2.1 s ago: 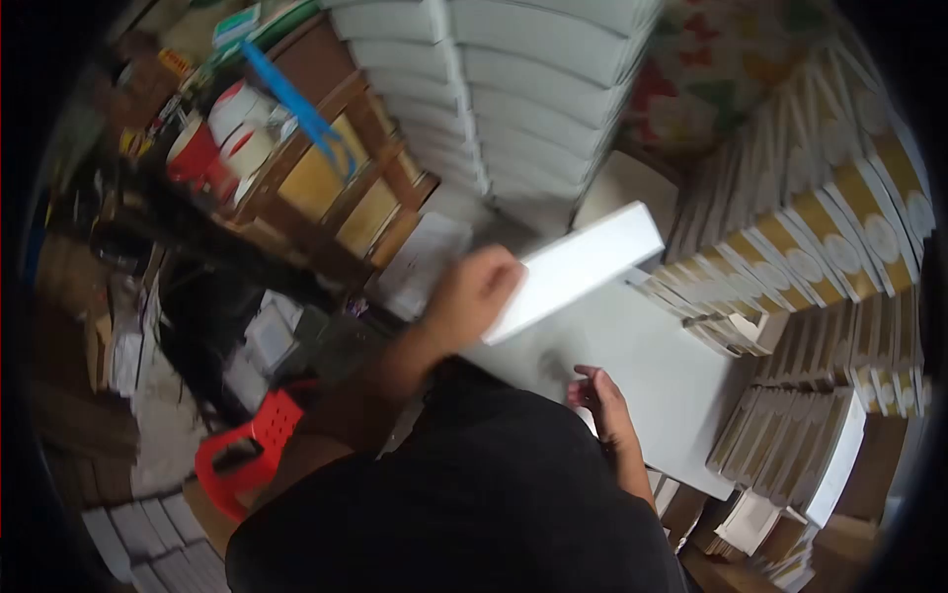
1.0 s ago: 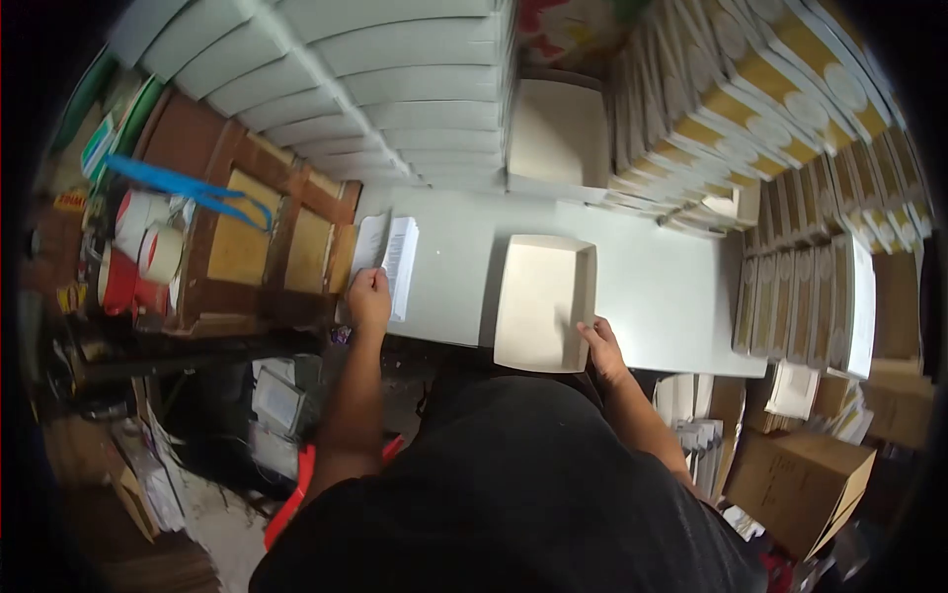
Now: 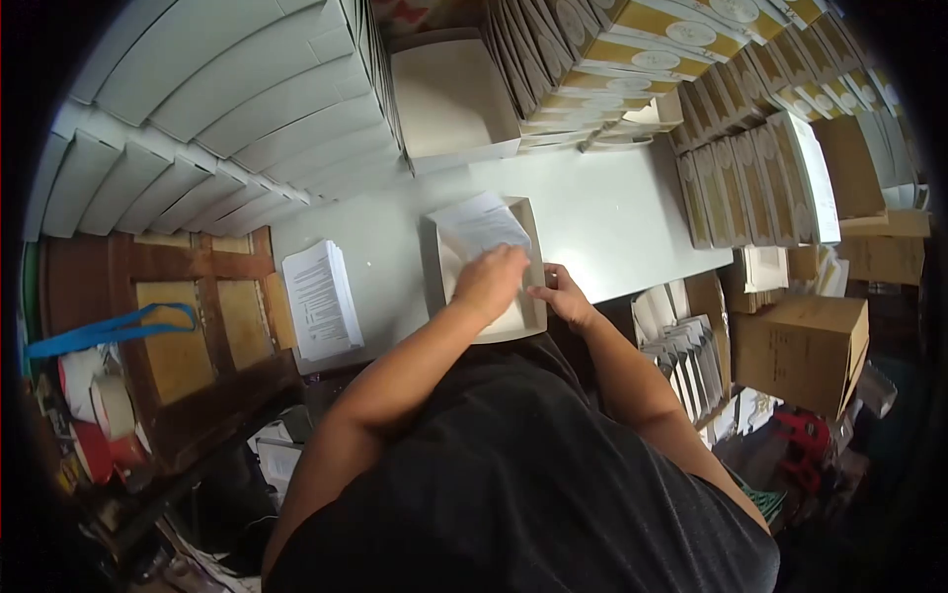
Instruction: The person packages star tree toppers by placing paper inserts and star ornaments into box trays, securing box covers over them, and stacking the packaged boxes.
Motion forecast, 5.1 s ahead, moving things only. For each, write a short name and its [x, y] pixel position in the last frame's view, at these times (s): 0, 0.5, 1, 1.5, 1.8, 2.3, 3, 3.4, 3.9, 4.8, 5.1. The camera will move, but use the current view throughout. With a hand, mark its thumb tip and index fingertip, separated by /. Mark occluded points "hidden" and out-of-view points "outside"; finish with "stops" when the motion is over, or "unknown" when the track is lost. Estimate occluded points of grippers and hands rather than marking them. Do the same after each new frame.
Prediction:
white cardboard box tray: [486, 270] [485, 271] [455, 254] stops
printed paper sheet: [481, 230] [488, 246] [489, 250] [489, 242] [489, 242] [489, 242] [489, 242] hidden hidden hidden hidden
gold star topper on white card insert: hidden hidden [679, 420] [671, 418] [691, 414] [764, 396] [653, 256] [506, 242] [510, 259] [530, 263] [511, 236]
left hand: [513, 267]/[509, 263] [495, 300]/[489, 277] [504, 301]/[496, 269] [597, 258]/[597, 220] [682, 293]/[696, 270] [726, 381]/[733, 379] [599, 300]/[581, 291] [493, 302]/[450, 276] [499, 335]/[466, 294] [509, 347]/[469, 301] [493, 324]/[444, 280]
right hand: [534, 293]/[541, 274] [540, 295]/[539, 281] [670, 393]/[677, 388] [666, 430]/[669, 427] [678, 426]/[679, 426] [765, 415]/[762, 413] [680, 296]/[660, 276] [532, 327]/[542, 283] [538, 340]/[533, 312] [537, 189]/[554, 174] [539, 175]/[559, 167]

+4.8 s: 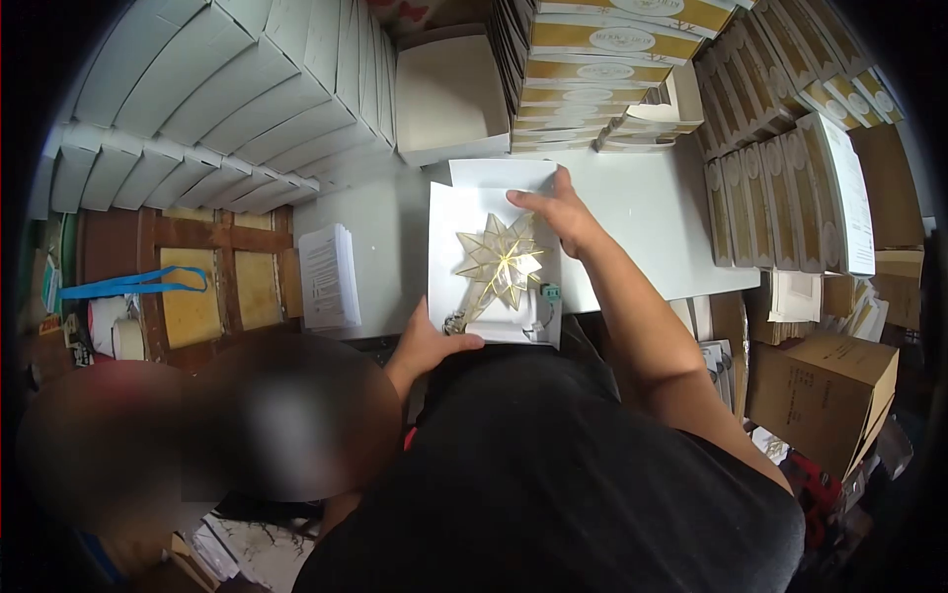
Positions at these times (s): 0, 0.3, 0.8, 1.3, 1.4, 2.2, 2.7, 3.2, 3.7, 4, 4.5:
white cardboard box tray: [455, 246] [455, 246] [489, 296] [497, 304] [493, 292] [484, 291] [487, 289] [493, 283] [478, 276] [480, 271] [489, 270]
gold star topper on white card insert: [496, 259] [476, 231] [484, 291] [492, 292] [489, 279] [489, 295] [488, 292] [489, 287] [476, 294] [472, 300] [490, 299]
left hand: [475, 342]/[447, 292] [463, 317]/[424, 269] [451, 258]/[440, 221] [456, 232]/[451, 227] [450, 240]/[444, 236] [464, 298]/[459, 259] [461, 289]/[455, 248] [456, 258]/[457, 249] [441, 279]/[446, 264] [442, 277]/[445, 264] [460, 286]/[459, 280]
right hand: [515, 185]/[546, 171] [516, 170]/[548, 164] [528, 236]/[525, 229] [518, 231]/[524, 213] [516, 236]/[523, 214] [534, 248]/[539, 241] [530, 254]/[533, 243] [550, 225]/[563, 213] [535, 259]/[528, 234] [536, 259]/[533, 227] [535, 259]/[535, 229]

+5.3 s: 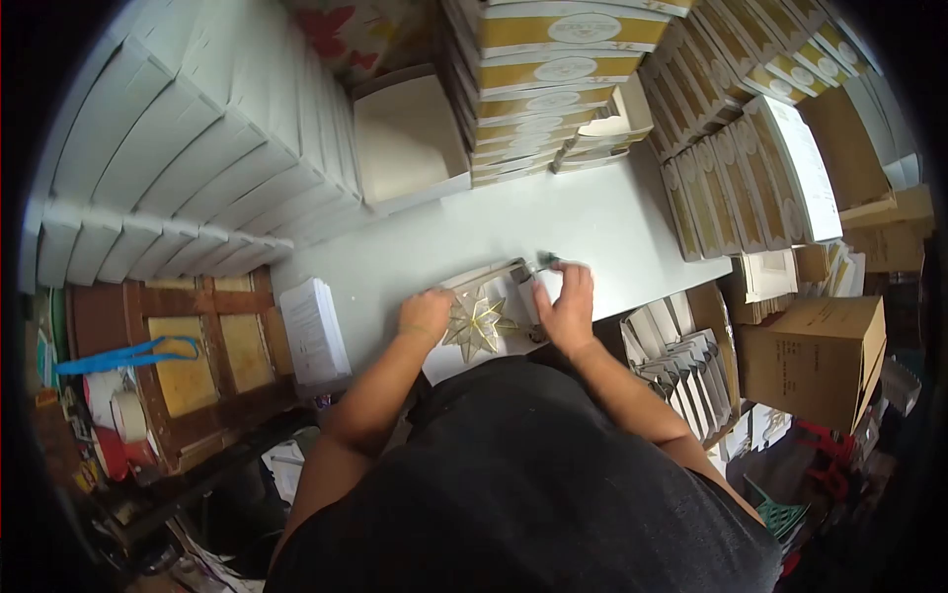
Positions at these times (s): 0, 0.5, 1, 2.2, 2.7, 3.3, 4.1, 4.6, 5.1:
white cardboard box tray: [477, 319] [500, 331] [487, 330] [561, 275] [554, 264] [570, 262] [582, 285] [554, 262] [487, 275]
gold star topper on white card insert: [477, 323] [504, 339] [495, 338] [569, 284] [561, 270] hidden hidden hidden [491, 271]
white and gold windowed box cover: [612, 116] [612, 116] [612, 116] [612, 116] [612, 116] [612, 116] [612, 116] [612, 116] [609, 75]
left hand: [447, 306]/[445, 306] [532, 284]/[529, 281] [531, 288]/[534, 275] [581, 255]/[578, 246] [569, 237]/[564, 228] [567, 235]/[573, 232] [585, 240]/[562, 237] [581, 232]/[558, 228] [550, 324]/[537, 308]
right hand: [532, 287]/[549, 263] [567, 285]/[549, 299] [532, 282]/[533, 298] [596, 232]/[595, 236] [596, 217]/[589, 213] [602, 219]/[603, 215] [601, 244]/[593, 236] [579, 232]/[578, 234] [592, 91]/[595, 82]

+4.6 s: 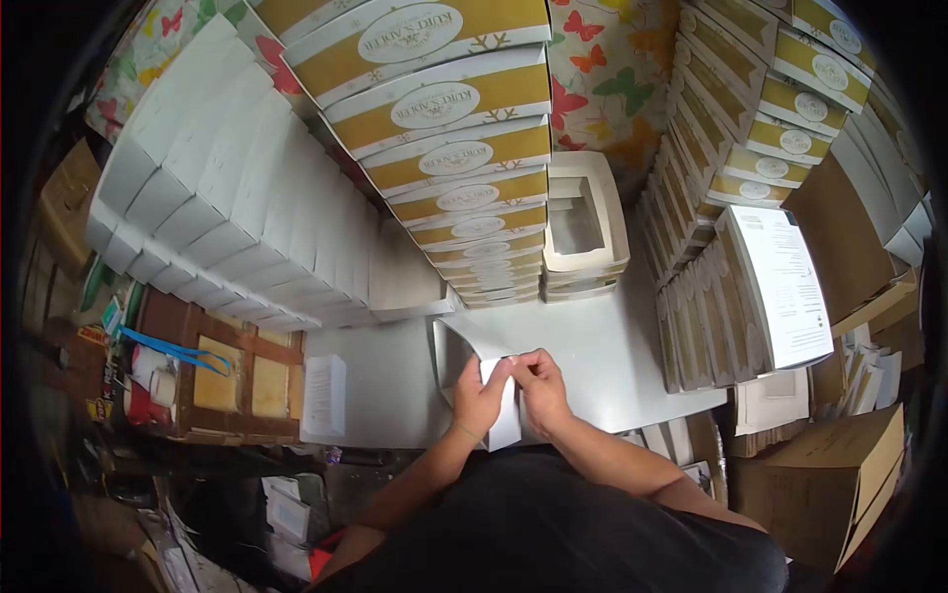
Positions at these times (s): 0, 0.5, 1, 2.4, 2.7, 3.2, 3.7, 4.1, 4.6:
white cardboard box tray: [477, 382] [461, 385] [462, 381] [445, 399] [445, 401] [448, 430] [442, 445] [457, 432] [627, 387]
gold star topper on white card insert: hidden [465, 382] [466, 378] [448, 394] [445, 397] [444, 432] [433, 450] [451, 433] [638, 392]
white and gold windowed box cover: [581, 215] [583, 207] [588, 206] [443, 400] [443, 404] [448, 430] [447, 442] [455, 433] [628, 385]
left hand: [499, 361]/[490, 355] [508, 437]/[501, 420] [494, 426]/[478, 406] [424, 433]/[419, 418] [423, 427]/[419, 401] [420, 406]/[425, 392] [432, 410]/[418, 395] [450, 379]/[431, 377] [468, 381]/[467, 346]
right hand: [505, 361]/[507, 362] [557, 229]/[566, 218] [560, 218]/[560, 220] [468, 410]/[480, 400] [474, 421]/[483, 404] [475, 380]/[478, 390] [462, 397]/[453, 380] [478, 461]/[503, 450] [686, 456]/[740, 411]

